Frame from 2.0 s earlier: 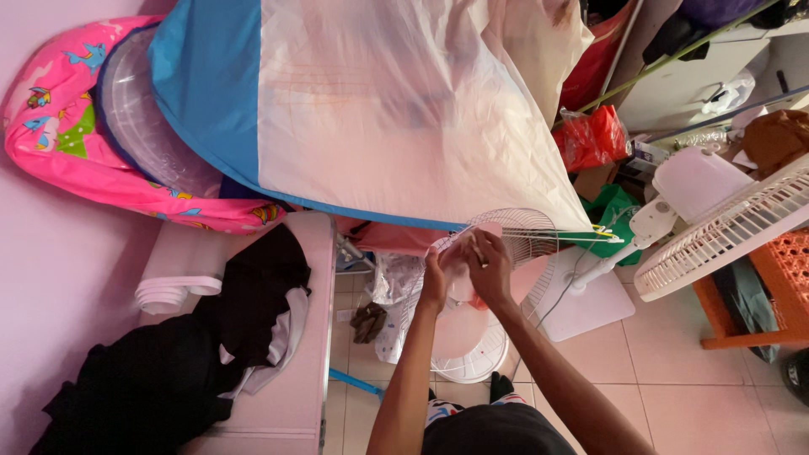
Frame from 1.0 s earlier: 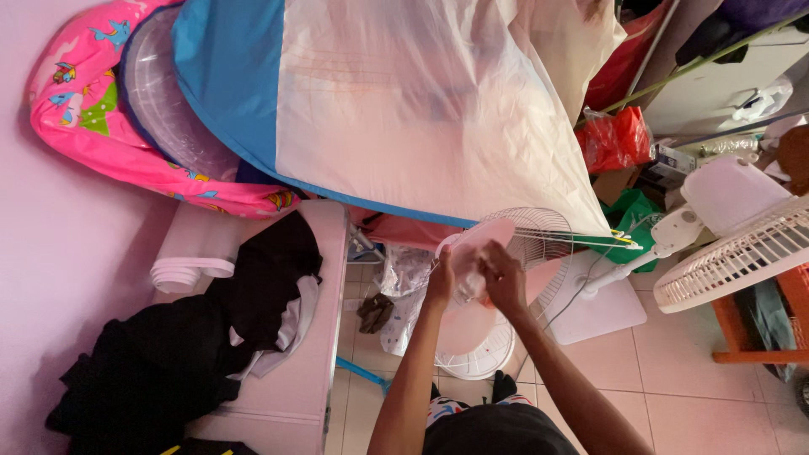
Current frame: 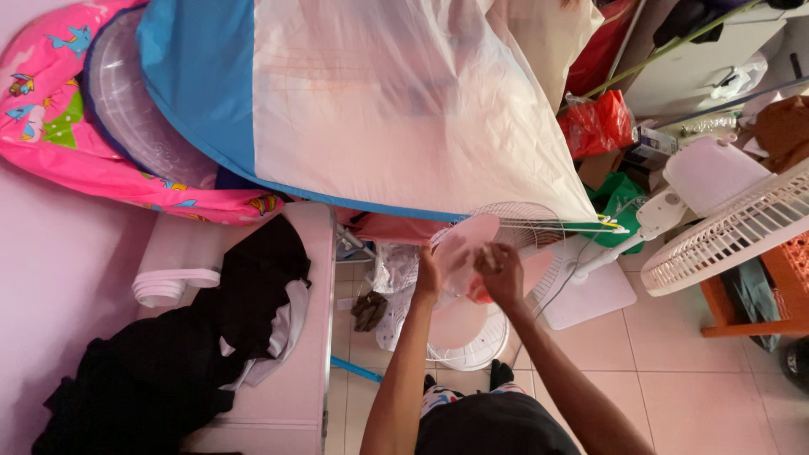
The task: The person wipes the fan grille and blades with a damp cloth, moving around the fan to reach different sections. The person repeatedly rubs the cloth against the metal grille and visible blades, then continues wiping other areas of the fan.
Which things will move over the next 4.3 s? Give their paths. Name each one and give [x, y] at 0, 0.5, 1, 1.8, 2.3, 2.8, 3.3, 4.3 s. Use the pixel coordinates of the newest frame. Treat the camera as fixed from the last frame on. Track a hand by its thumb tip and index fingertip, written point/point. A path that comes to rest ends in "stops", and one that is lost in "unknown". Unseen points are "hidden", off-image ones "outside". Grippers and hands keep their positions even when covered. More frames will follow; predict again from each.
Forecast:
small crumpled whitish cloth: [484, 258] [489, 233] [460, 252] [454, 257] [466, 273] [492, 238] [465, 242] [486, 249]

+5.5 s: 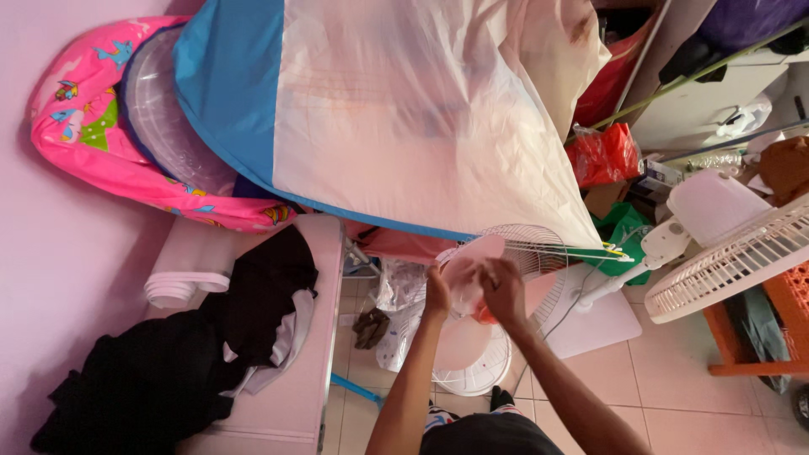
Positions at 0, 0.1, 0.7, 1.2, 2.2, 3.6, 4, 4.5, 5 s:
small crumpled whitish cloth: [482, 276] [463, 281] [501, 251] [456, 287] [498, 254] [469, 259] [473, 262] [480, 281] [456, 286]

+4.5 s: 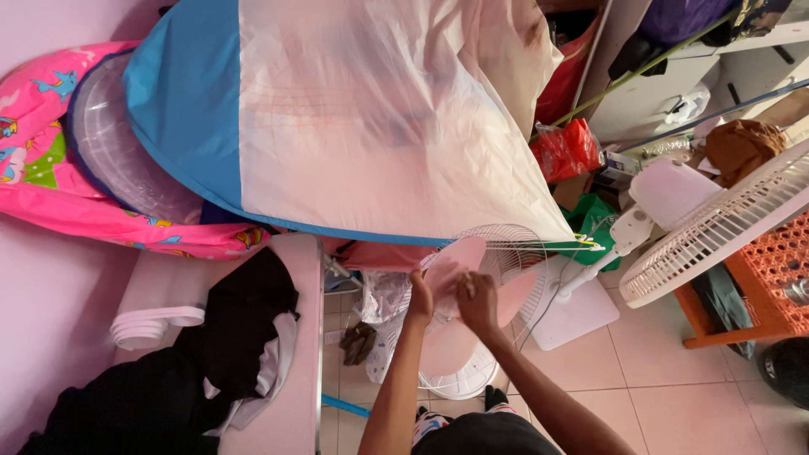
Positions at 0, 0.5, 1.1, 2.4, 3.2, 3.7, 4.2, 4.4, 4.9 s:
small crumpled whitish cloth: [464, 286] [441, 293] [479, 261] [461, 282] [463, 278] [460, 281] [469, 258] [461, 291] [452, 283]
right hand: [458, 283]/[461, 273] [454, 286]/[451, 269] [465, 269]/[472, 253] [457, 287]/[473, 257] [452, 289]/[481, 257] [456, 286]/[475, 259] [467, 274]/[472, 263] [468, 278]/[470, 269] [458, 284]/[463, 266]

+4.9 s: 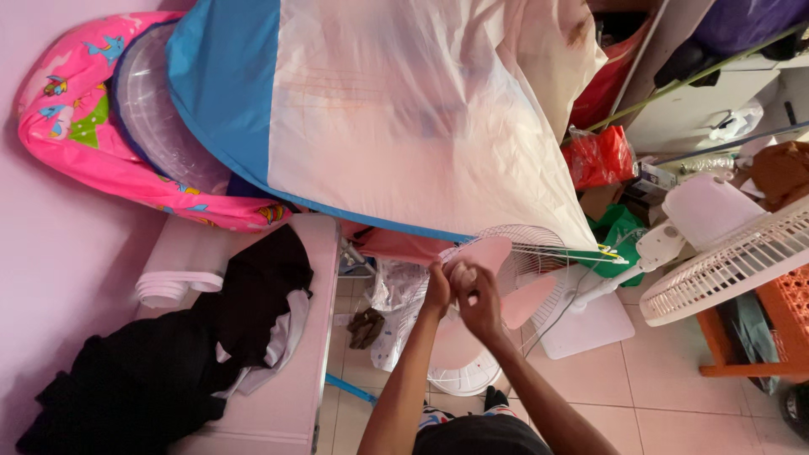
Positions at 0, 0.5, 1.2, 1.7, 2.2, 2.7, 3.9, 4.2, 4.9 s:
small crumpled whitish cloth: [463, 277] [490, 251] [463, 275] [477, 251] [499, 248] [485, 277] [461, 276] [497, 259] [493, 249]
right hand: [469, 278]/[476, 261] [482, 271]/[487, 261] [472, 279]/[480, 263] [476, 270]/[484, 256] [488, 262]/[493, 251] [482, 267]/[488, 264] [468, 264]/[480, 266] [480, 266]/[488, 270] [479, 264]/[491, 262]

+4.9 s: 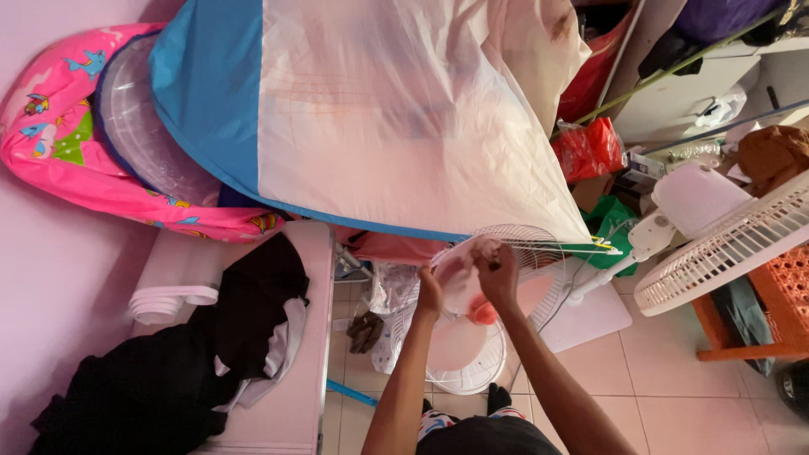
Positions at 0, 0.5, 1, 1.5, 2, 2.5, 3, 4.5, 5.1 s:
small crumpled whitish cloth: [485, 252] [488, 259] [444, 278] [459, 273] [484, 247] [486, 254] [454, 290] [486, 252] [454, 279]
right hand: [473, 266]/[484, 264] [474, 265]/[481, 266] [457, 277]/[463, 264] [464, 282]/[471, 274] [471, 264]/[479, 259] [476, 269]/[479, 263] [465, 283]/[461, 268] [472, 268]/[482, 263] [463, 270]/[472, 260]

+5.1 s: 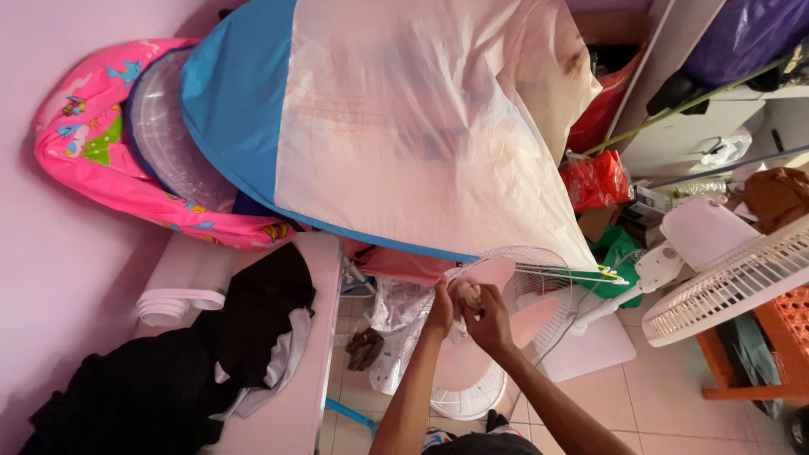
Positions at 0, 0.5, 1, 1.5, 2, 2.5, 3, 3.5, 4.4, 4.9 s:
small crumpled whitish cloth: [465, 294] [464, 301] [487, 275] [507, 264] [503, 275] [472, 298] [465, 294] [493, 273] [476, 297] [458, 299]
right hand: [474, 287]/[483, 277] [471, 303]/[475, 289] [481, 290]/[493, 289] [494, 278]/[500, 273] [489, 280]/[497, 284] [478, 288]/[487, 282] [474, 295]/[481, 284] [478, 290]/[487, 286] [472, 292]/[485, 295] [470, 302]/[476, 296]

